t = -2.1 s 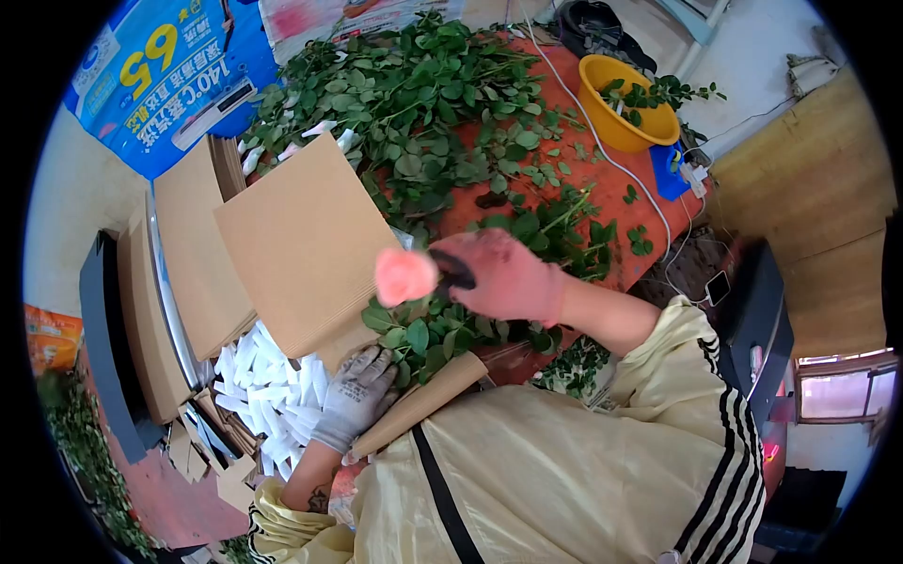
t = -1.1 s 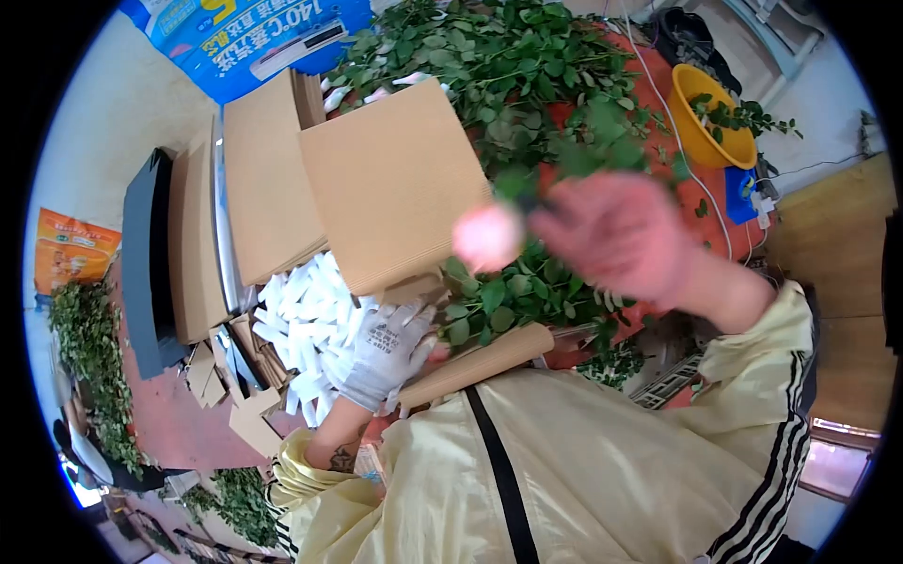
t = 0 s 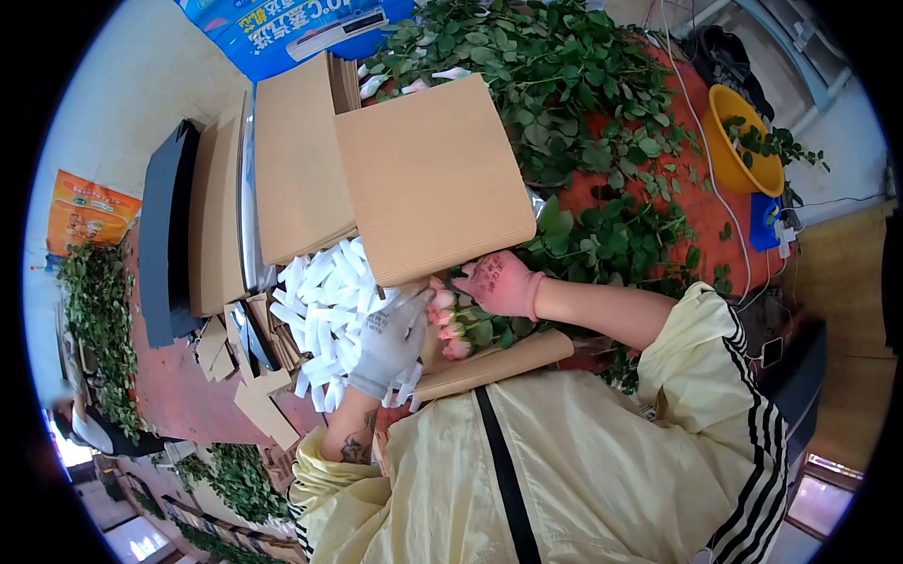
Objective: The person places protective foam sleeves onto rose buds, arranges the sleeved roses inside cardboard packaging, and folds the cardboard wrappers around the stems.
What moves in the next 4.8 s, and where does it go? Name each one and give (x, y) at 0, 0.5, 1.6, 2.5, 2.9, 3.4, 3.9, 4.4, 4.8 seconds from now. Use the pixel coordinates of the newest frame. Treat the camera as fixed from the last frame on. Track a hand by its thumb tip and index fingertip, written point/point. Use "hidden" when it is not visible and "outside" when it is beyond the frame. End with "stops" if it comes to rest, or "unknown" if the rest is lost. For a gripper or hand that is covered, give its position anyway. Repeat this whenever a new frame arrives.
open pink rose: (473, 299) (473, 299) (482, 281) (849, 213) (843, 403) (661, 404) hidden hidden hidden
rose with white-sleeved bud: hidden hidden hidden hidden hidden hidden hidden (523, 77) outside
left hand: (429, 320)/(434, 296) (438, 307)/(435, 285) (426, 350)/(440, 341) (459, 351)/(460, 322) (457, 345)/(461, 319) (453, 345)/(454, 318) (461, 346)/(460, 324) (469, 335)/(469, 309) (464, 347)/(467, 319)
right hand: (471, 289)/(464, 282) (475, 294)/(462, 282) (486, 285)/(470, 270) (862, 236)/(869, 220) (842, 443)/(852, 442) (670, 409)/(672, 398) (640, 210)/(621, 191) (510, 84)/(503, 76) outside

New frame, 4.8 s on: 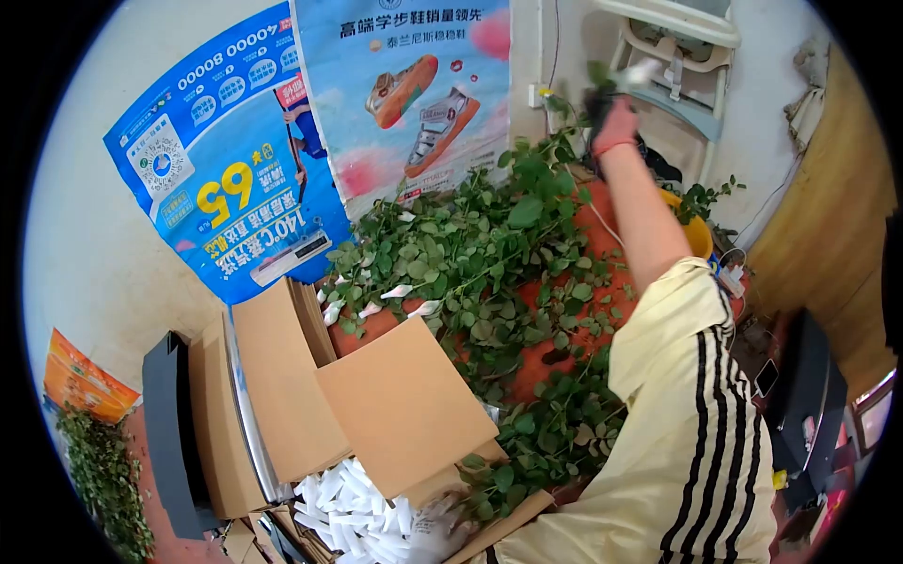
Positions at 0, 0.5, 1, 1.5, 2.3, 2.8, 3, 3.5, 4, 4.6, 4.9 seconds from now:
rose with white-sleeved bud: (593, 102) (678, 118) (491, 447) (490, 453) (755, 256) (677, 223) stops
leafy rose stem: hidden hidden hidden hidden hidden hidden hidden (557, 246) (577, 240) (689, 419) (682, 462)
left hand: (469, 524)/(466, 504) (466, 526)/(457, 513) (451, 525)/(445, 510) (454, 526)/(448, 510) (449, 524)/(446, 509) (455, 526)/(448, 510) (457, 528)/(449, 511) (458, 526)/(448, 511) (456, 523)/(446, 503) (441, 513)/(440, 503) (438, 515)/(438, 505)
right hand: (622, 90)/(605, 82) (703, 147)/(722, 120) (473, 480)/(468, 473) (478, 485)/(458, 473) (791, 304)/(814, 286) (646, 255)/(637, 243) (587, 259)/(586, 252) (560, 249)/(569, 240) (582, 237)/(588, 229) (681, 453)/(677, 448) (661, 487)/(665, 483)

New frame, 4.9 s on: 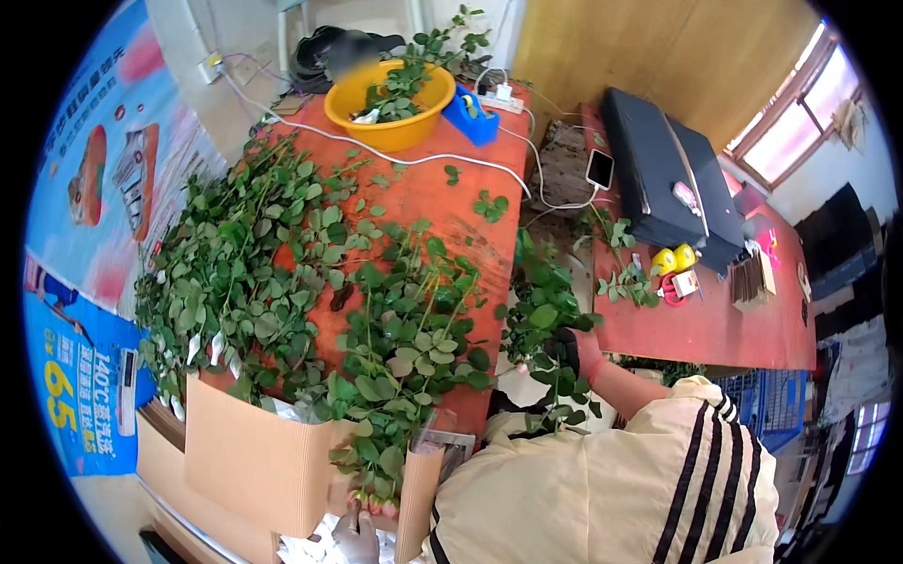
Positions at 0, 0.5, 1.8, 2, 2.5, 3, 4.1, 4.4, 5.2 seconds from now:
pink rosebud on leafy stem: hidden hidden outside (259, 52) (340, 457) (348, 458) (354, 464) (358, 464) hidden
white foam net sleeve: hidden hidden outside (249, 39) (340, 506) (338, 495) (332, 515) hidden hidden
left hand: (361, 516)/(357, 506) (360, 514)/(357, 505) (371, 518)/(363, 511) (368, 517)/(362, 509) (367, 520)/(360, 507) (367, 519)/(360, 509) (337, 539)/(333, 537) (343, 549)/(331, 541) (357, 505)/(342, 494)
right hand: (544, 348)/(545, 340) (344, 280)/(323, 262) outside (275, 29)/(277, 5) (346, 460)/(343, 457) (347, 476)/(337, 471) (348, 475)/(340, 473) (352, 474)/(344, 470) (196, 364)/(189, 358)

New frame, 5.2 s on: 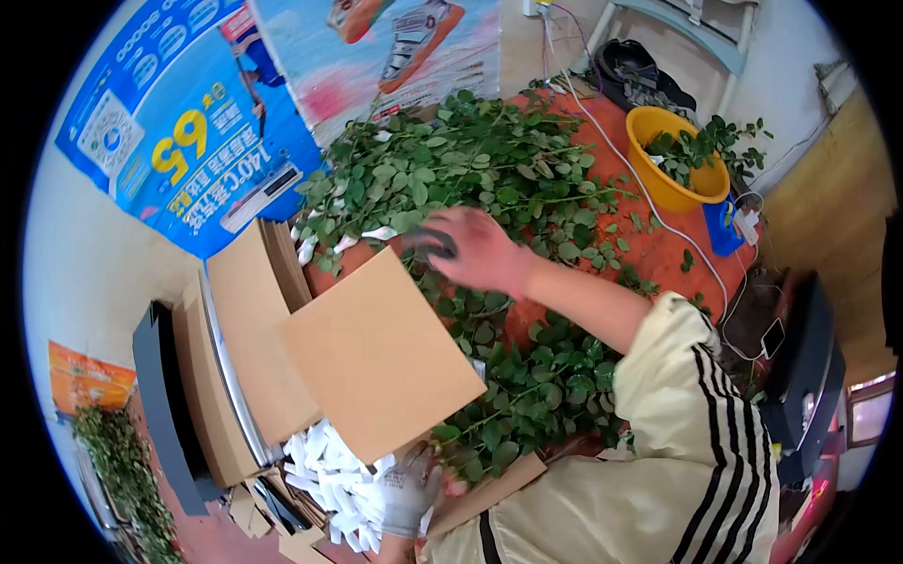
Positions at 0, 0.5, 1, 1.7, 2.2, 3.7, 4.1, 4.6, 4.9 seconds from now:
leafy rose stem: hidden (443, 204) (574, 291) (559, 393) (549, 403) (843, 382) (758, 539) hidden hidden
white foam net sleeve: (380, 234) (379, 229) (452, 415) (504, 444) (481, 475) (478, 518) (524, 523) (521, 532) (552, 552)
left hand: (438, 469)/(430, 450) (439, 467)/(432, 452) (472, 509)/(437, 460) (482, 495)/(434, 444) (450, 498)/(441, 485) (460, 547)/(449, 534) (500, 546)/(492, 532) (487, 550)/(485, 542) (522, 556)/(521, 548)
right hand: (431, 261)/(425, 249) (415, 219)/(417, 221) (555, 333)/(556, 324) (563, 408)/(534, 391) (562, 438)/(547, 390) unknown

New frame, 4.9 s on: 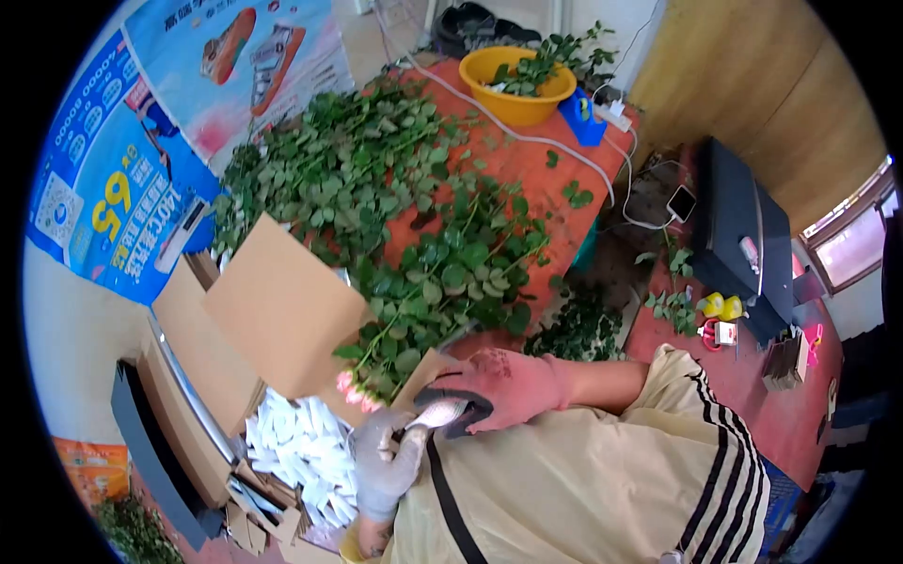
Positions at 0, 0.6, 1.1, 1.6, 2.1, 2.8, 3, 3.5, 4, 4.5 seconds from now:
pink rosebud on leafy stem: hidden hidden (301, 209) (310, 177) (333, 150) (334, 207) (333, 237) (345, 347) (353, 351) (342, 354)
white foam net sleeve: hidden hidden (266, 228) (266, 197) (296, 238) hidden hidden hidden hidden hidden
left hand: (417, 430)/(411, 419) (391, 425)/(384, 408) (384, 410)/(377, 402) (373, 411)/(369, 403) (306, 392)/(280, 351) (281, 442)/(244, 426) (311, 399)/(293, 367) (366, 409)/(349, 386) (366, 408)/(350, 384) (353, 408)/(350, 397)
right hand: (469, 438)/(431, 393) (532, 292)/(513, 258) (288, 234)/(284, 224) (300, 182)/(299, 180) (371, 167)/(321, 167) (372, 226)/(333, 214) (385, 250)/(346, 241) (356, 353)/(345, 351) (361, 359)/(347, 357) (362, 362)/(359, 357)

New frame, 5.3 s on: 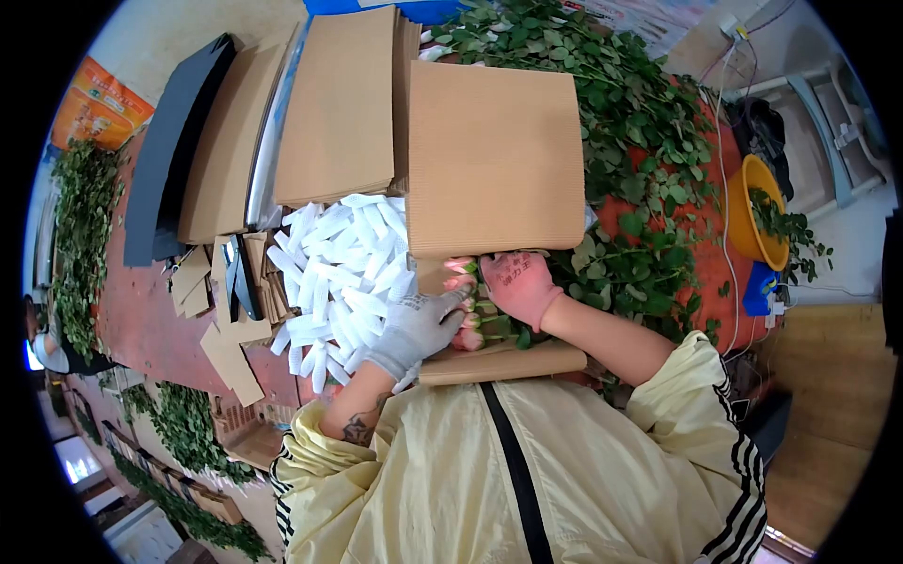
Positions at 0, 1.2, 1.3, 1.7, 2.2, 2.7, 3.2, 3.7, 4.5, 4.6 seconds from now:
corrugated cardboard wrapper: (497, 180) (497, 180) (497, 180) (497, 180) (497, 180) (497, 180) (499, 162) (492, 166) (486, 174) (486, 174)
left hand: (459, 314)/(465, 288) (455, 289)/(460, 278) (463, 295)/(464, 280) (466, 302)/(465, 280) (466, 320)/(461, 279) (460, 320)/(457, 281) (422, 266)/(367, 203) (399, 281)/(403, 264) (468, 307)/(467, 291) (468, 309)/(467, 293)
right hand: (497, 280)/(497, 264) (493, 310)/(493, 297) (491, 309)/(491, 296) (495, 321)/(500, 314) (502, 336)/(505, 321) (504, 335)/(495, 309) (592, 142)/(589, 107) (594, 150)/(593, 115) (487, 271)/(489, 262) (485, 274)/(487, 263)

